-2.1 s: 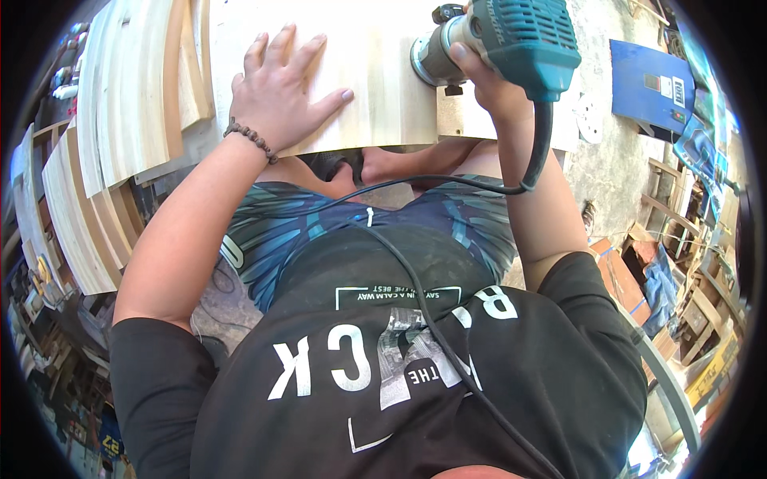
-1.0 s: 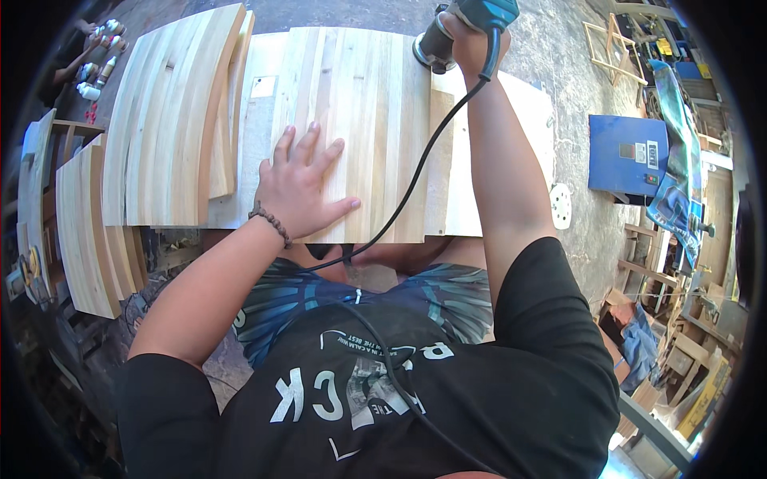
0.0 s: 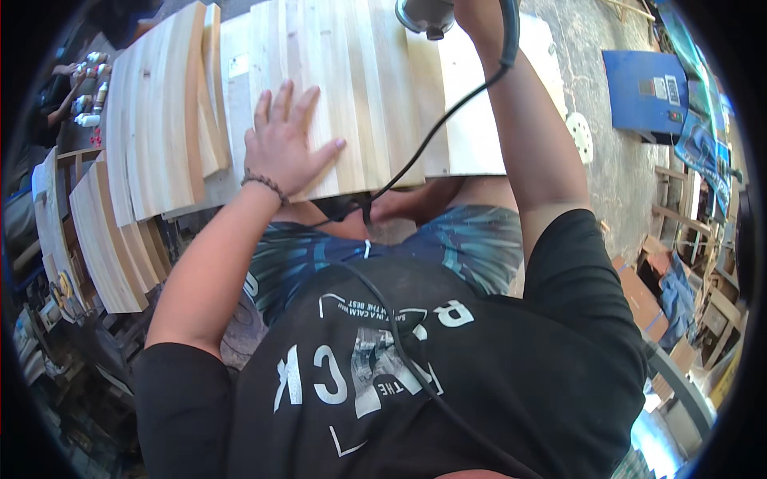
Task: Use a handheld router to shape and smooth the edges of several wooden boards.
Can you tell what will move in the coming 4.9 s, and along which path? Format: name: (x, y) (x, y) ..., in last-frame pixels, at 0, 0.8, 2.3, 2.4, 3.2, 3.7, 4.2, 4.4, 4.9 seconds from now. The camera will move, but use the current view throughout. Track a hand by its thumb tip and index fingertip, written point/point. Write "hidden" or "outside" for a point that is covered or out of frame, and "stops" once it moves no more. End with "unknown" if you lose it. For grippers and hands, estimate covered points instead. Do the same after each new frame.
left hand: (333, 146)/(311, 93) (332, 127)/(309, 81) (409, 185)/(424, 123) (358, 170)/(387, 103) (389, 161)/(350, 94) (320, 59)/(281, 30) (373, 71)/(338, 28) unknown
right hand: outside (417, 120)/(437, 87) (582, 242)/(616, 228) (582, 245)/(616, 232) (546, 215)/(579, 188) (518, 127)/(541, 106) (506, 143)/(529, 109) (508, 154)/(531, 124) (502, 140)/(521, 114)

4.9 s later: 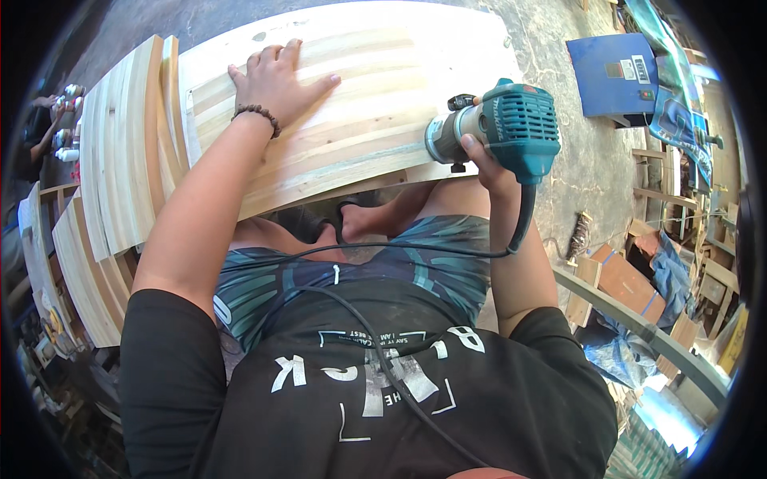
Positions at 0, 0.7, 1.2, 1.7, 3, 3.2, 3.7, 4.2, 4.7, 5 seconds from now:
left hand: (331, 82)/(292, 42) (332, 87)/(294, 45) (333, 91)/(295, 47) (330, 86)/(291, 46) (332, 81)/(292, 43) (331, 80)/(291, 43) (331, 78)/(289, 40) (335, 74)/(291, 40) (305, 77)/(248, 63) (333, 156)/(310, 108)
right hand: (460, 135)/(477, 106) (426, 38)/(444, 18) outside outside (431, 46)/(449, 33) (436, 61)/(452, 49) (448, 112)/(468, 98) (454, 172)/(477, 145) (575, 252)/(610, 228) (534, 240)/(571, 209)

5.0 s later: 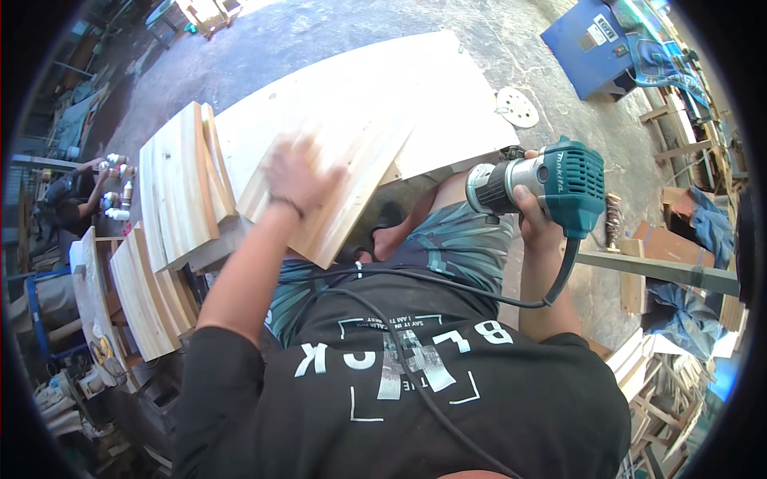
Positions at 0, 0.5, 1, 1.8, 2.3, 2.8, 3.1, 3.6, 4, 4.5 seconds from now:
left hand: (343, 177)/(319, 144) (377, 137)/(371, 113) (303, 170)/(273, 141) (309, 167)/(278, 138) (312, 170)/(283, 139) (312, 172)/(284, 138) (314, 173)/(287, 139) (314, 177)/(286, 142) (313, 180)/(286, 144) (317, 185)/(287, 146)
right hand: (518, 192)/(541, 152) (512, 186)/(530, 145) (426, 189)/(432, 157) (388, 207)/(388, 176) (387, 186)/(392, 150) (374, 143)/(385, 117) (371, 122)/(382, 97) (366, 89)/(370, 75) (359, 63)/(362, 54) (359, 42)/(361, 32)

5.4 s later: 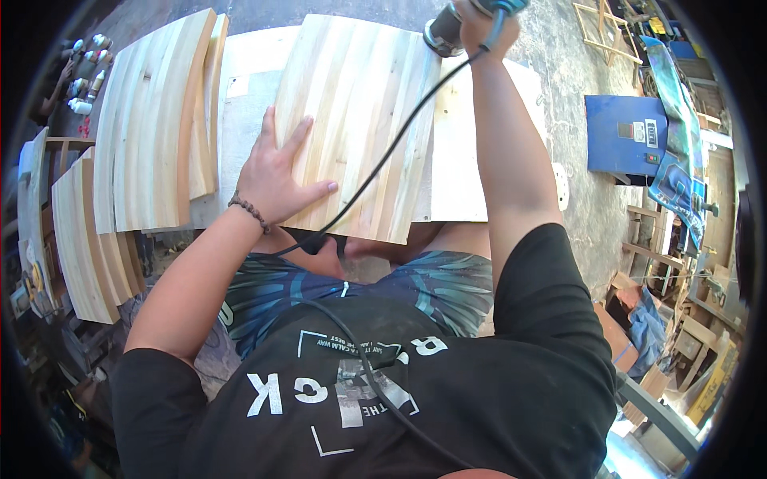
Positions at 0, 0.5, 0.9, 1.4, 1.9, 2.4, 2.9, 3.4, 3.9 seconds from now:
left hand: (328, 186)/(308, 119) (325, 178)/(304, 114) (308, 195)/(309, 129) (310, 203)/(308, 141) (315, 203)/(313, 139) (400, 210)/(365, 161) (279, 82)/(254, 50) (279, 193)/(241, 162) (348, 207)/(344, 133)
right hand: (456, 4)/outside (489, 33)/(501, 20) (439, 172)/(456, 151) (411, 195)/(433, 168) (406, 233)/(426, 205) (575, 261)/(613, 250) (537, 274)/(567, 251) (510, 229)/(535, 209) (481, 218)/(511, 186)

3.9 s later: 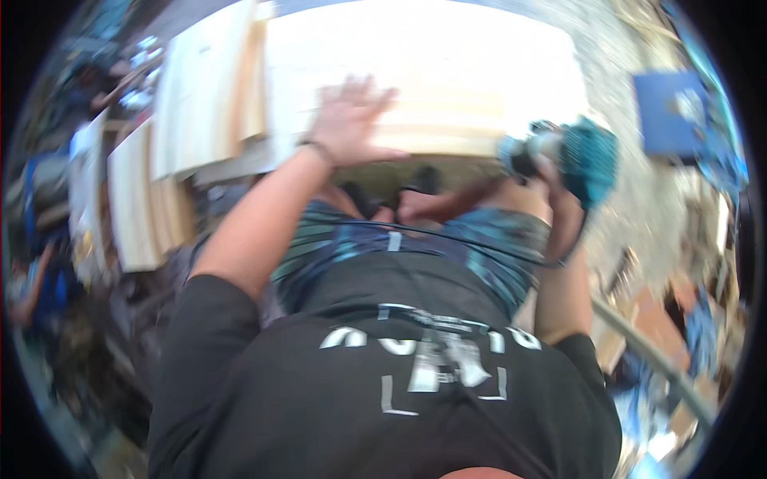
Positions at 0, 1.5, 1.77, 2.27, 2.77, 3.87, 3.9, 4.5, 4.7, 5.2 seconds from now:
right hand: (531, 166)/(557, 132) (517, 66)/(530, 51) (520, 49)/(527, 34) (512, 19)/(518, 5) (506, 8)/outside (522, 122)/(547, 89) (528, 131)/(555, 104) (520, 110)/(534, 95) (513, 110)/(530, 96) (529, 173)/(552, 148)

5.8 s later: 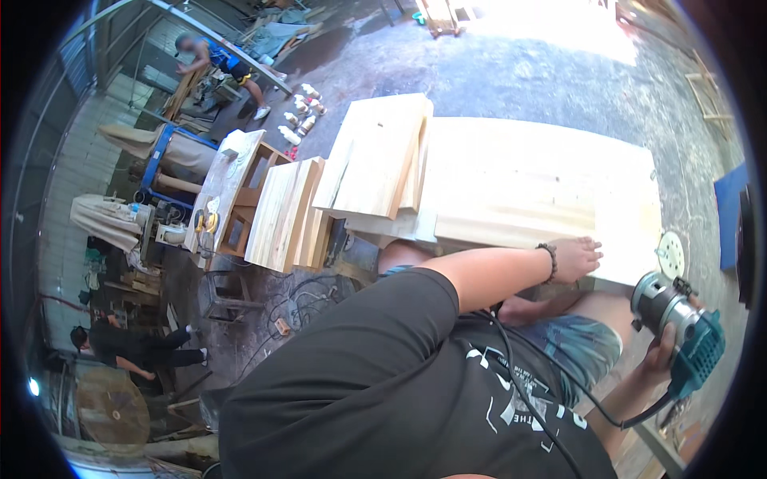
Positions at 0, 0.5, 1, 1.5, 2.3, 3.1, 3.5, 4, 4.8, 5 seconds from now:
left hand: (580, 271)/(594, 259) (544, 303)/(545, 302) (479, 243)/(440, 214) (486, 190)/(457, 155) (524, 257)/(525, 209) (526, 258)/(527, 209) (527, 258)/(526, 210) (584, 260)/(597, 230) (534, 304)/(522, 304) (476, 290)/(469, 280)
right hand: (671, 328)/(700, 308) (666, 315)/(693, 295) (661, 302)/(685, 280) (646, 297)/(673, 271) (594, 180)/(601, 164) (595, 198)/(599, 179) (602, 247)/(615, 227) (680, 301)/(696, 282) (591, 278)/(599, 246) (656, 285)/(683, 250)

